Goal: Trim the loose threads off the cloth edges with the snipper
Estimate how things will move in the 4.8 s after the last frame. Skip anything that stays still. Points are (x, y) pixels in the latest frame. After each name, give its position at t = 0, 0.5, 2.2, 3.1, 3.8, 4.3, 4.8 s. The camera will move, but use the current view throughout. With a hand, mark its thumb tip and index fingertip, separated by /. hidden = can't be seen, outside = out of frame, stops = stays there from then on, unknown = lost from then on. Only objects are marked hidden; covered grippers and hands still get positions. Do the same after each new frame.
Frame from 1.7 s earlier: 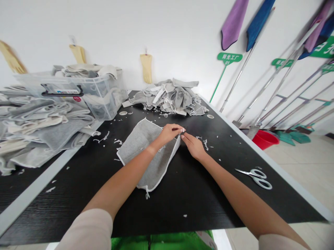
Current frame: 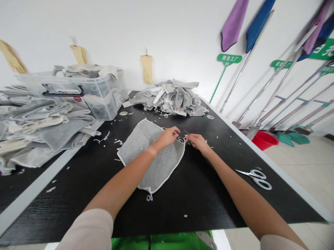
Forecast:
grey cloth with white edging: (150, 154) (151, 155) (182, 150) (192, 152) (184, 152) (183, 153) (175, 153)
small blue thread snipper: (188, 134) (188, 139) (208, 130) (210, 131) (210, 131) (213, 130) (167, 139)
left hand: (177, 135)/(181, 133) (184, 143)/(184, 143) (157, 137)/(160, 136) (168, 147)/(171, 147) (141, 160)/(134, 164) (123, 162)/(118, 170) (113, 166)/(116, 170)
right hand: (186, 135)/(188, 142) (186, 140)/(189, 146) (205, 131)/(206, 132) (208, 133)/(208, 134) (208, 133)/(208, 134) (210, 132)/(211, 134) (160, 142)/(163, 150)

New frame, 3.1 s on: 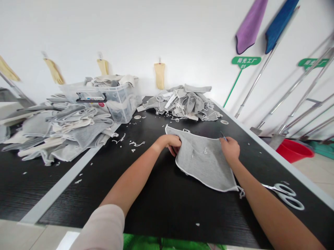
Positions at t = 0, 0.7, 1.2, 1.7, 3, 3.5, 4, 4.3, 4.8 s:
grey cloth with white edging: (204, 158) (196, 158) (194, 158) (186, 158) (188, 158) stops
small blue thread snipper: (224, 138) (224, 137) (228, 136) (180, 143) (148, 162) (147, 162) stops
left hand: (180, 152)/(183, 152) (154, 162)/(147, 165) (138, 163)/(133, 170) (129, 166)/(132, 170) (130, 167)/(135, 167) stops
right hand: (222, 139)/(222, 140) (221, 139)/(222, 140) (224, 138)/(225, 140) (173, 146)/(175, 154) (145, 165)/(147, 162) (144, 165)/(147, 163) stops

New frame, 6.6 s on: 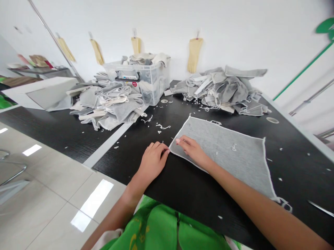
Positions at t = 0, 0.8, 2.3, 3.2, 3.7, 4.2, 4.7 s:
small blue thread snipper: (183, 141) (177, 149) (171, 153) (170, 153) (169, 153) (170, 151) (178, 146)
left hand: (168, 150)/(169, 152) (162, 152)/(165, 154) (163, 151)/(165, 152) (163, 151)/(165, 153) (163, 151)/(165, 153) (159, 146)/(162, 147) (161, 148)/(164, 149)
right hand: (178, 139)/(178, 145) (173, 149)/(173, 150) (170, 156)/(169, 154) (169, 156)/(170, 154) (168, 157)/(169, 156) (169, 155)/(170, 153) (174, 147)/(173, 146)

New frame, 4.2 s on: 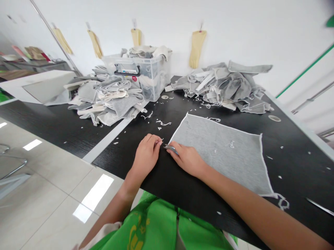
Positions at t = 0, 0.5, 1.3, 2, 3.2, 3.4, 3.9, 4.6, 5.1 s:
small blue thread snipper: (170, 148) (179, 143) (179, 145) (178, 145) (174, 149) (172, 149) (171, 149) (169, 147) (173, 145)
left hand: (159, 143)/(162, 144) (161, 145)/(164, 145) (163, 148)/(165, 149) (160, 145)/(163, 147) (161, 143)/(162, 144) (162, 143)/(163, 145) (162, 144)/(163, 145) (162, 144)/(163, 145) (155, 141)/(158, 142)
right hand: (170, 152)/(170, 149) (174, 143)/(174, 143) (174, 144)/(173, 145) (173, 145)/(173, 145) (170, 150)/(171, 148) (169, 151)/(170, 148) (168, 150)/(169, 148) (168, 150)/(169, 149) (170, 145)/(170, 145)

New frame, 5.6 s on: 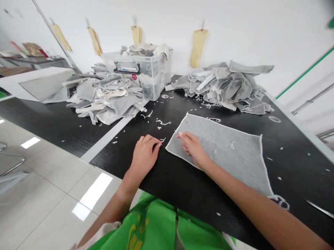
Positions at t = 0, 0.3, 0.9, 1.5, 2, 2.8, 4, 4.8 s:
small blue thread snipper: (182, 136) (185, 134) (198, 110) (196, 113) (195, 114) (194, 113) stops
left hand: (160, 144)/(162, 146) (158, 139)/(163, 141) (183, 110)/(184, 108) (189, 113)/(189, 114) (186, 112)/(187, 113) (185, 109)/(186, 110) (189, 109)/(189, 109) (189, 109)/(188, 110)
right hand: (180, 132)/(179, 139) (184, 130)/(183, 137) (197, 108)/(198, 114) (196, 111)/(195, 115) (194, 112)/(195, 115) (192, 113)/(193, 114) stops

